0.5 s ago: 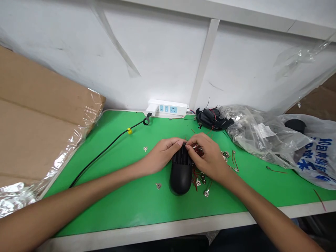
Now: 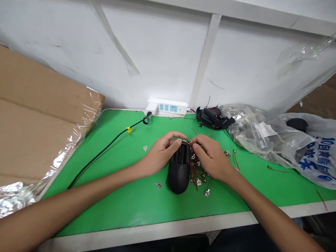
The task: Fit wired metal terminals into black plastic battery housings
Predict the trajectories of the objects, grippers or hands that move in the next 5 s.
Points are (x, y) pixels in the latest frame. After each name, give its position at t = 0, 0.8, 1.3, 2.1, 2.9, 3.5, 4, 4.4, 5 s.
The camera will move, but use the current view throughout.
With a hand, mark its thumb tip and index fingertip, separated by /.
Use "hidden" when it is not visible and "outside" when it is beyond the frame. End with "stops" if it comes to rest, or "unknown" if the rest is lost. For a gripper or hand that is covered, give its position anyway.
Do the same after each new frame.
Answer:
black plastic battery housing: (179, 168) (180, 186) (185, 189) (201, 144) (191, 126) stops
left hand: (184, 140)/(187, 140) (188, 152)/(189, 155) (187, 154)/(190, 155) (180, 139)/(185, 138) (186, 146)/(187, 140) (186, 148)/(188, 140) stops
right hand: (194, 146)/(191, 151) (191, 160)/(197, 167) (187, 159)/(194, 166) (204, 154)/(204, 128) (197, 153)/(196, 152) (194, 151)/(194, 150) (192, 152)/(193, 151) stops

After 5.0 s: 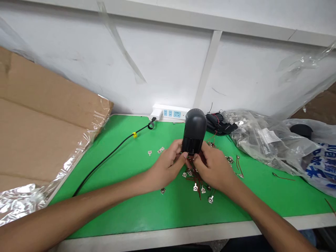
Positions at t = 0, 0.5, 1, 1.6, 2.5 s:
black plastic battery housing: (194, 132) (193, 134) (197, 132) (192, 134) (190, 138)
left hand: (190, 154)/(193, 146) (191, 150)/(191, 146) (186, 146)/(191, 154) (186, 148)/(189, 161) (182, 146)/(187, 160)
right hand: (194, 155)/(194, 155) (194, 155)/(194, 156) (204, 141)/(206, 152) (197, 150)/(194, 156) (198, 147)/(196, 157)

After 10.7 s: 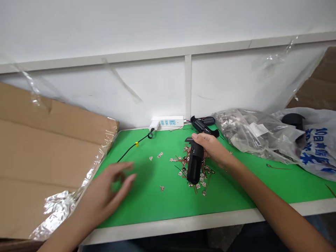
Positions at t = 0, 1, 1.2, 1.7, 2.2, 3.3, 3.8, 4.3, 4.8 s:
black plastic battery housing: (195, 161) (173, 139) (176, 141) (169, 138) (174, 144) (170, 145) (171, 148) (175, 146) (171, 142)
wired metal terminal: hidden hidden hidden (186, 157) (188, 146) (175, 146) (176, 149) (176, 147) (176, 146)
right hand: (192, 136)/(194, 146) (175, 168)/(173, 162) (180, 162)/(177, 163) (182, 159)/(181, 161) (188, 148)/(188, 148) (175, 145)/(178, 149) (175, 146)/(177, 151) stops

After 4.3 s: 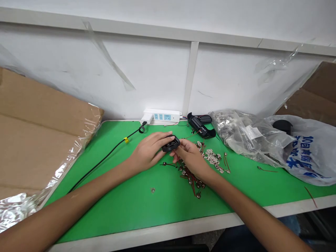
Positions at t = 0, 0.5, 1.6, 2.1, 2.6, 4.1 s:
black plastic battery housing: (171, 144) (167, 140) (170, 142) (171, 144) (174, 148) (171, 160)
left hand: (165, 150)/(175, 139) (164, 146)/(169, 134) (166, 149)/(168, 136) (167, 151)/(172, 139) (168, 157)/(173, 139) (169, 175)/(178, 147)
right hand: (172, 143)/(173, 150) (172, 145)/(173, 151) (173, 148)/(175, 152) (173, 149)/(176, 153) (175, 147)/(179, 152) (170, 154)/(178, 160)

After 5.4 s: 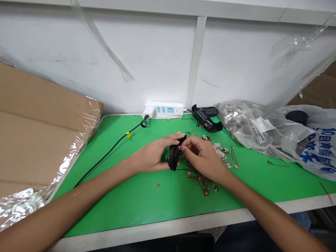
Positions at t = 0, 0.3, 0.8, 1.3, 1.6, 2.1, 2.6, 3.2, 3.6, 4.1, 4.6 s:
black plastic battery housing: (175, 153) (174, 155) (175, 156) (174, 157) (174, 158) (174, 159) (176, 153) (178, 151) (177, 152) (177, 153) (175, 146)
left hand: (176, 166)/(182, 144) (176, 168)/(182, 145) (175, 169)/(182, 145) (175, 169)/(183, 146) (175, 169)/(183, 147) (175, 170)/(184, 148) (178, 166)/(182, 134) (178, 168)/(179, 137) (177, 165)/(180, 138) (176, 166)/(182, 139) (175, 163)/(179, 133)

